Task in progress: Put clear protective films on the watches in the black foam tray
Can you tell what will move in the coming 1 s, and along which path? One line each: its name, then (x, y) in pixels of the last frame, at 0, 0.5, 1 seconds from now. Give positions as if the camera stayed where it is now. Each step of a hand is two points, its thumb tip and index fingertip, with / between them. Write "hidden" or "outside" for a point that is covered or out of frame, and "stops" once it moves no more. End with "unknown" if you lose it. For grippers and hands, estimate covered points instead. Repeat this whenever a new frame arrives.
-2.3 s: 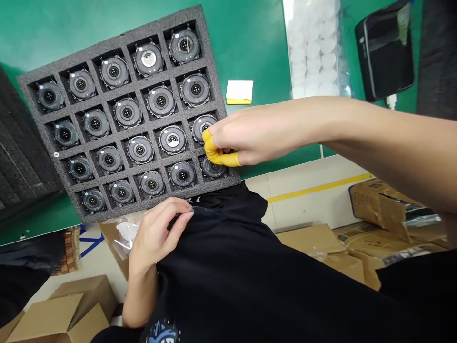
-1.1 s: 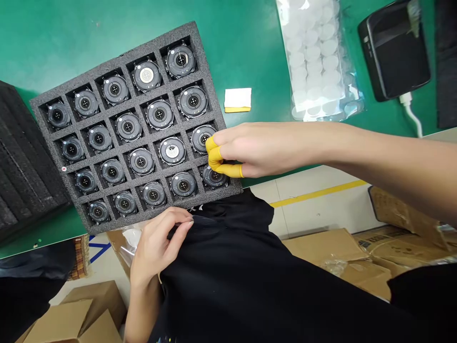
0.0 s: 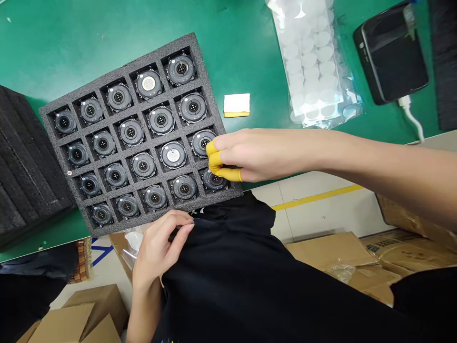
clear backing sheet of round films: (205, 225) (204, 225) (179, 248)
left hand: (189, 225)/(193, 228) (187, 226)/(191, 229) (163, 248)/(168, 254)
right hand: (215, 172)/(230, 178) (226, 167)/(224, 174) (247, 180)/(234, 176)

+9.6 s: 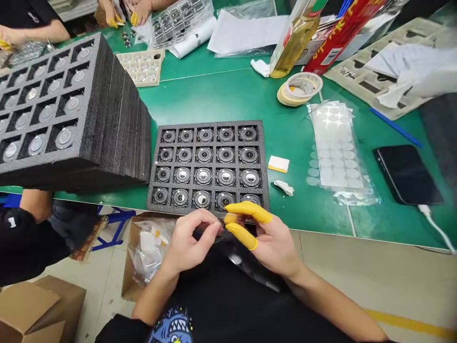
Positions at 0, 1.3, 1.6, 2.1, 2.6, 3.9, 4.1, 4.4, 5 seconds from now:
clear backing sheet of round films: (241, 252) (251, 250) (249, 251) (249, 250) (251, 248) (249, 248) (249, 248) (250, 247) (245, 245)
left hand: (218, 224)/(218, 232) (218, 220)/(219, 229) (220, 223)/(220, 231) (219, 223)/(224, 218) (227, 225)/(236, 221) (227, 226)/(226, 230) stops
right hand: (226, 225)/(224, 212) (233, 220)/(233, 206) (230, 223)/(228, 215) (230, 225)/(227, 224) (235, 222)/(229, 228) (241, 219)/(237, 220) (241, 220)/(238, 222) (241, 218)/(240, 223) (244, 217)/(240, 228)

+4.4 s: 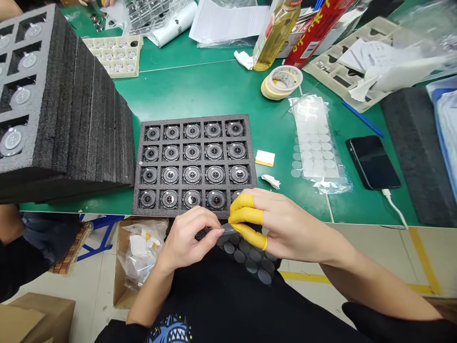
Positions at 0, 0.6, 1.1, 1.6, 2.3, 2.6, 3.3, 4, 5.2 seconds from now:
clear backing sheet of round films: (246, 252) (240, 250) (243, 245) (247, 243) (246, 239) (246, 238) (247, 238) (246, 239) (236, 236)
round clear protective film: hidden (229, 229) (227, 194) (218, 199) stops
left hand: (221, 229)/(219, 235) (222, 230)/(217, 236) (230, 254)/(227, 256) (239, 258)/(237, 258) (238, 252)/(235, 251) (237, 250)/(236, 249) (236, 249)/(234, 247) (234, 247)/(233, 246) (215, 223)/(217, 224)
right hand: (235, 221)/(233, 227) (237, 220)/(234, 233) (232, 188)/(232, 194) (225, 196)/(224, 201) (224, 195)/(224, 200) (224, 195)/(223, 200) (223, 194)/(222, 198) (224, 193)/(223, 197) (218, 228)/(218, 225)

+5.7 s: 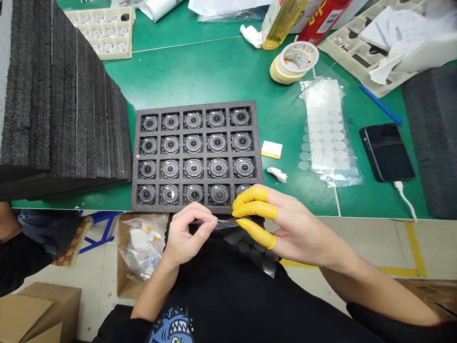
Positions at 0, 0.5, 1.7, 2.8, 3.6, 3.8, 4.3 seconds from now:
clear backing sheet of round films: (246, 242) (243, 244) (224, 236) (227, 230) (230, 231) (231, 233) (233, 239)
round clear protective film: hidden (230, 223) (191, 195) stops
left hand: (216, 222)/(216, 224) (215, 218)/(212, 225) (221, 251)/(221, 245) (220, 247)/(220, 239) (214, 238)/(213, 237) (216, 232)/(214, 233) (213, 226)/(211, 229)
right hand: (240, 218)/(235, 221) (242, 225)/(231, 233) (198, 193)/(200, 198) (198, 190)/(200, 195) (219, 184)/(211, 182) (233, 198)/(222, 194) (220, 213)/(211, 219)

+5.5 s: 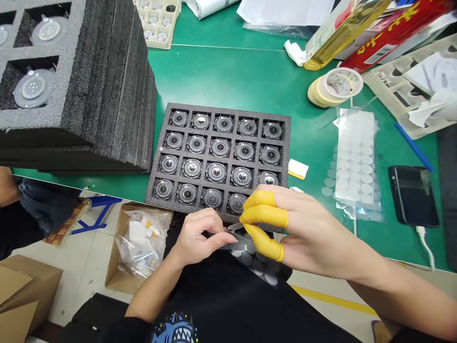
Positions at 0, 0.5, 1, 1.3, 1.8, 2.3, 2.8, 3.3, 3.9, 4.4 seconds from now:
clear backing sheet of round films: (251, 254) (240, 249) (228, 244) (232, 246) (232, 246) (235, 247) (235, 247) (235, 247) (232, 251) (227, 245)
round clear protective film: (235, 226) (194, 191) (184, 195) stops
left hand: (237, 240)/(222, 242) (237, 256)/(230, 250) (236, 258)/(233, 249) (239, 257)/(236, 250) (237, 255)/(234, 248) (237, 255)/(235, 247) (236, 255)/(234, 247) (235, 255)/(232, 247) (229, 247)/(225, 243) (219, 245)/(217, 238)
right hand: (248, 218)/(245, 230) (206, 189)/(205, 194) (195, 193)/(196, 197) (196, 192)/(197, 196) (195, 191)/(197, 195) (194, 190)/(196, 195) (194, 191)/(196, 195) (194, 191)/(196, 196) (217, 183)/(217, 185) (254, 217)/(243, 207)

